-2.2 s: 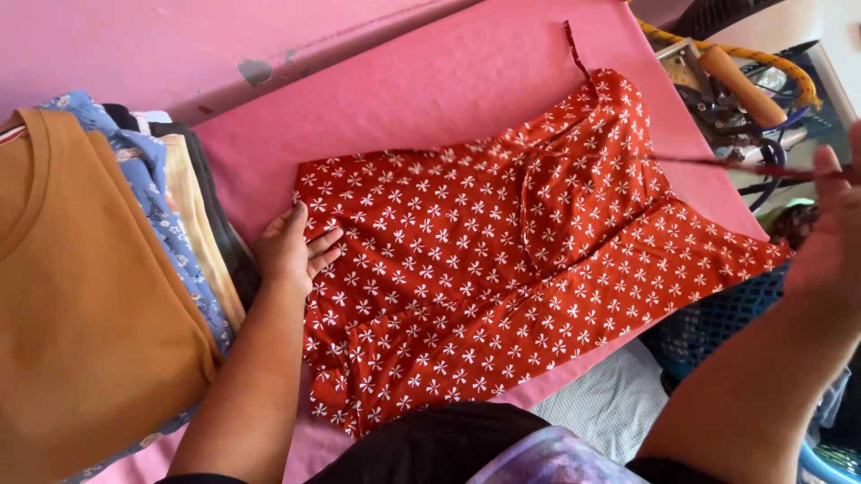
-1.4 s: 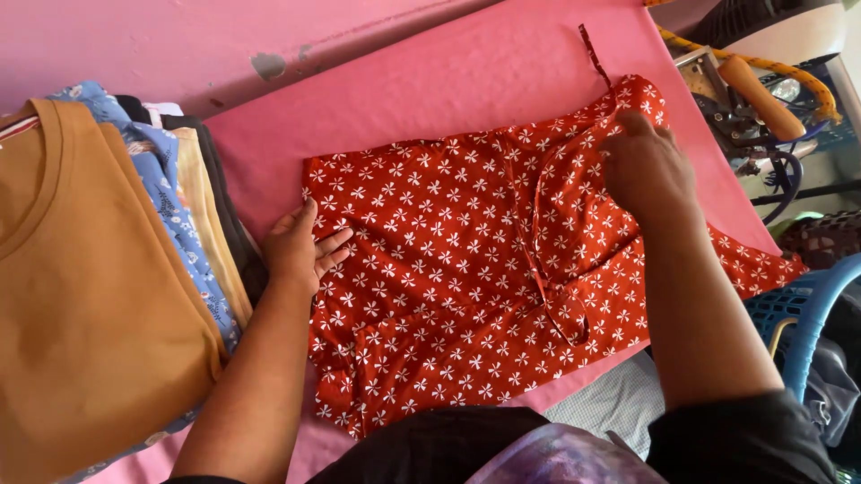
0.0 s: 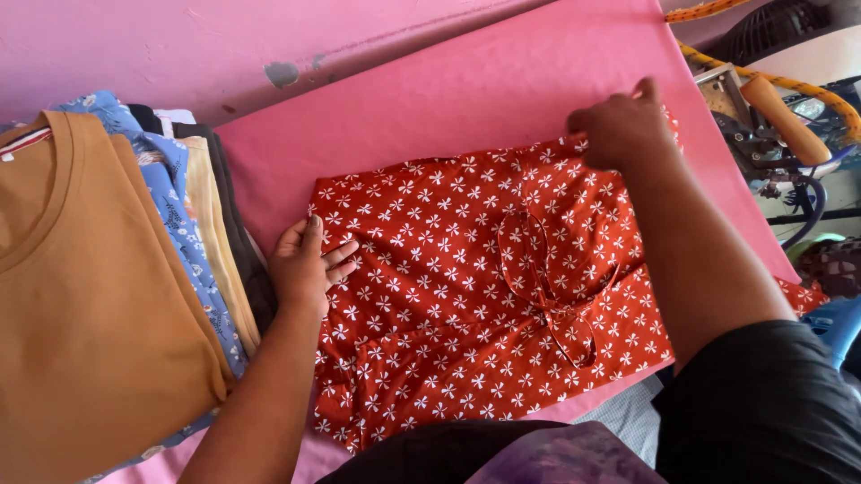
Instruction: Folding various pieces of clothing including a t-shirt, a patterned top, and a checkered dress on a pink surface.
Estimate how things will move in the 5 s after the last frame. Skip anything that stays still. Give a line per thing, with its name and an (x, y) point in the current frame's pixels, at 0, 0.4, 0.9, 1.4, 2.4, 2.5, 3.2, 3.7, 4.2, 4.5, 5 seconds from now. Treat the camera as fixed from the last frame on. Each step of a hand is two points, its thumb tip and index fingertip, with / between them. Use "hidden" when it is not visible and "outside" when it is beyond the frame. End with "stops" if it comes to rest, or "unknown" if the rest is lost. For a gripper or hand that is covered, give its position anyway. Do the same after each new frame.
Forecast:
red top with white flower pattern: (504, 282) (512, 291) (549, 329) (544, 335) (568, 319) (567, 320) (546, 318) (547, 321) (553, 322) (552, 315) (533, 319)
left hand: (315, 220)/(318, 219) (308, 255)/(315, 253) (371, 414)/(362, 406) (358, 395)/(359, 375) (356, 378)/(356, 369) (353, 382)/(354, 372) (340, 342)/(335, 315) (325, 331)/(312, 301) (333, 366)/(326, 361) (328, 320)/(315, 326) (312, 291)/(305, 301)
right hand: (598, 149)/(579, 135) (740, 125)/(734, 132) (757, 251)/(757, 251) (721, 309)/(712, 287) (804, 174)/(806, 177) (824, 182)/(828, 186) (779, 181)/(790, 178) (705, 258)/(718, 257) (726, 302)/(721, 297) (709, 287)/(707, 279) (700, 284)/(733, 286)

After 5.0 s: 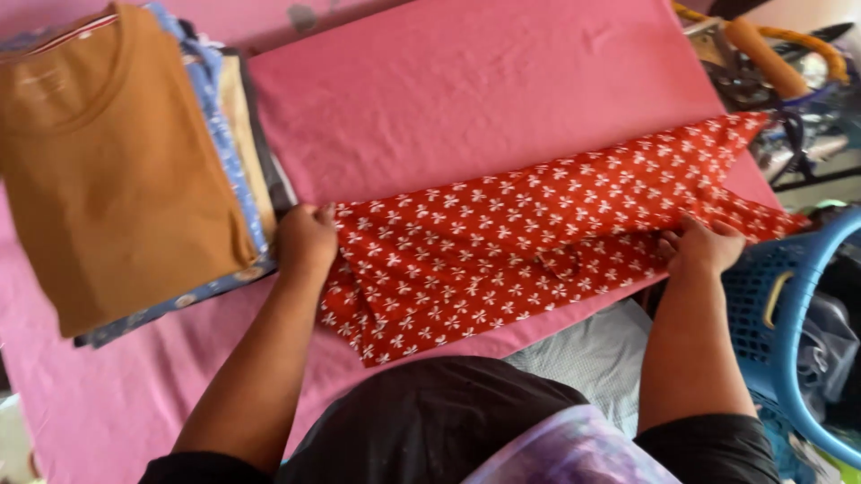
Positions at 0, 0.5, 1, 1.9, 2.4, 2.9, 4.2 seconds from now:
left hand: (332, 205)/(325, 218) (333, 208)/(323, 223) (330, 209)/(320, 216) (323, 207)/(316, 221) (418, 237)/(410, 205) (429, 254)/(425, 206) (374, 204)/(375, 182)
right hand: (689, 217)/(721, 219) (680, 226)/(708, 224) (702, 218)/(730, 216) (716, 135)/(747, 132) (562, 159)/(571, 135) (560, 172)/(570, 136) (610, 236)/(631, 206)

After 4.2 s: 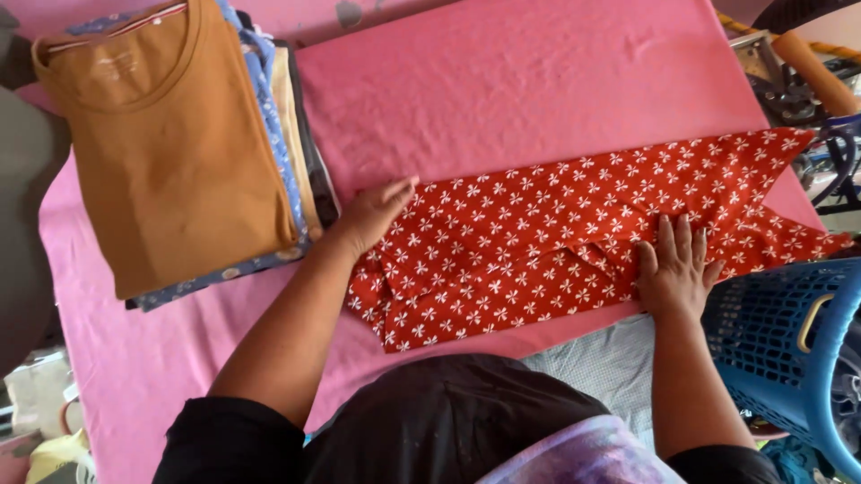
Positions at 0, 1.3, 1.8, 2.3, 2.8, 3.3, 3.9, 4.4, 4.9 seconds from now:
red top with white flower pattern: (572, 239) (537, 246) (499, 273) (512, 263) (519, 260) (519, 266) (514, 268) (419, 291) (425, 286)
left hand: (412, 195)/(413, 176) (354, 320)/(317, 287) (313, 358)/(261, 321) (506, 278)/(502, 232) (530, 268)/(519, 211) (536, 287)/(525, 216) (524, 300)/(538, 263) (313, 278)/(356, 274) (310, 295)/(320, 274)
right hand: (640, 243)/(663, 216) (534, 267)/(544, 227) (583, 289)/(589, 271) (688, 263)/(707, 284) (678, 255)/(691, 257) (697, 251)/(704, 233) (575, 304)/(584, 284) (403, 358)/(395, 335) (383, 388)/(366, 361)

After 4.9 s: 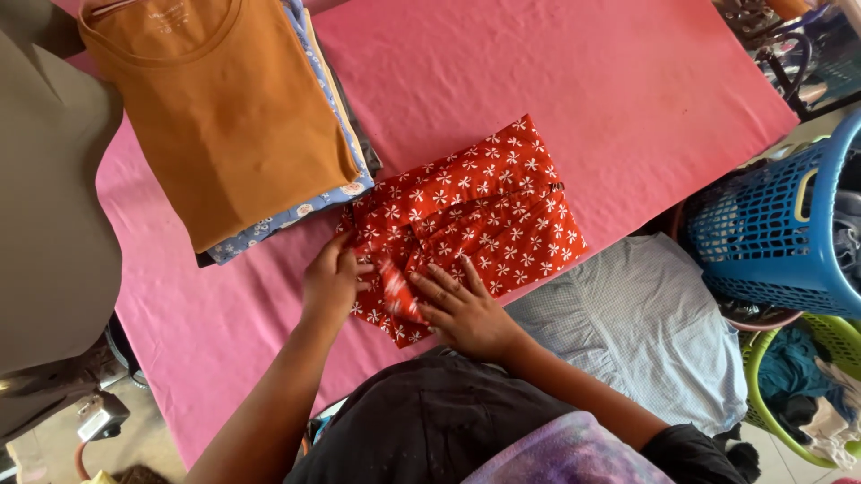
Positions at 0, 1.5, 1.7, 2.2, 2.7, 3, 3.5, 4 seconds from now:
red top with white flower pattern: (460, 226) (458, 252) (460, 247) (461, 248) (453, 251) (445, 252) (456, 246) (458, 255)
left hand: (351, 251)/(356, 232) (475, 232)/(465, 186) (462, 238)/(445, 191) (417, 292)/(401, 278) (373, 336)/(359, 330) (364, 339)/(349, 327) (475, 269)/(473, 224) (484, 274)/(468, 221)
right hand: (435, 327)/(415, 302) (501, 176)/(495, 151) (495, 196)/(495, 159) (498, 192)/(498, 153) (503, 191)/(505, 152) (506, 248)/(506, 210) (517, 238)/(516, 208) (519, 221)/(522, 182)

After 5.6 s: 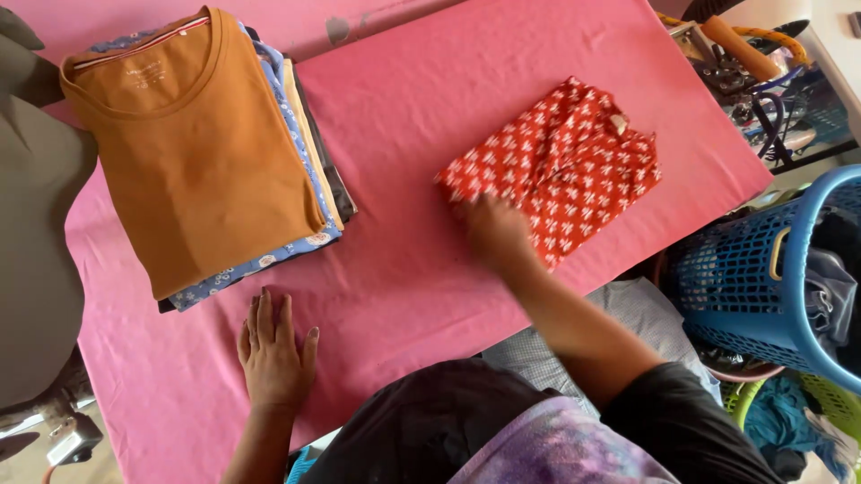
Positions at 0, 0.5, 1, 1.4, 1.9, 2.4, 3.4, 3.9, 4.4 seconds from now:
red top with white flower pattern: (562, 168) (495, 212) (491, 217) stops
left hand: (315, 331)/(284, 297) (404, 284)/(400, 255) (469, 298)/(448, 227) (473, 300)/(449, 226) (470, 301)/(449, 226) (463, 274)/(447, 230) (466, 233)/(467, 187) stops
right hand: (479, 217)/(481, 205) (411, 291)/(404, 271) (475, 305)/(461, 266) (588, 221)/(595, 190) (496, 280)/(491, 239) (607, 183)/(608, 179) (521, 156)/(525, 150) (478, 153)/(478, 126) (504, 118)/(516, 95)

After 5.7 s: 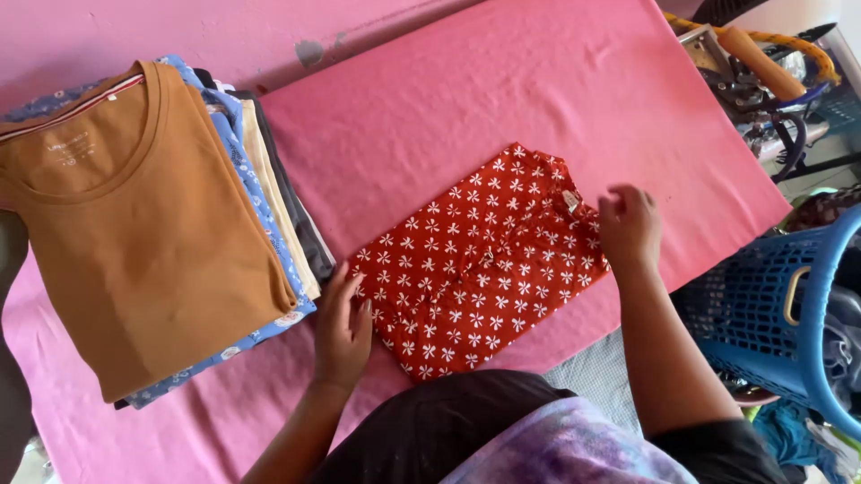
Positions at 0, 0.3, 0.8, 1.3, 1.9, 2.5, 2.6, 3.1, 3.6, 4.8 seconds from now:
red top with white flower pattern: (478, 262) (478, 262) (481, 278) (504, 340) (472, 323) (143, 255) (147, 251) (135, 237) (74, 238) hidden
light blue checkered dress: (599, 376) (599, 376) (599, 376) (599, 376) (599, 376) (599, 376) (599, 376) (599, 376) (599, 376) (601, 415)
left hand: (366, 305)/(358, 273) (390, 335)/(342, 295) (402, 332)/(401, 312) (355, 379)/(418, 372) (259, 353)/(302, 321) (106, 396)/(103, 340) (107, 398)/(103, 341) (123, 402)/(133, 375) (319, 410)/(347, 402) (524, 342)/(515, 321)
right hand: (600, 199)/(609, 188) (592, 288)/(579, 293) (527, 332)/(504, 333) (542, 363)/(532, 324) (556, 278)/(543, 241) (241, 238)/(231, 175) (254, 245)/(249, 182) (365, 250)/(374, 212) (449, 393)/(450, 357) outside

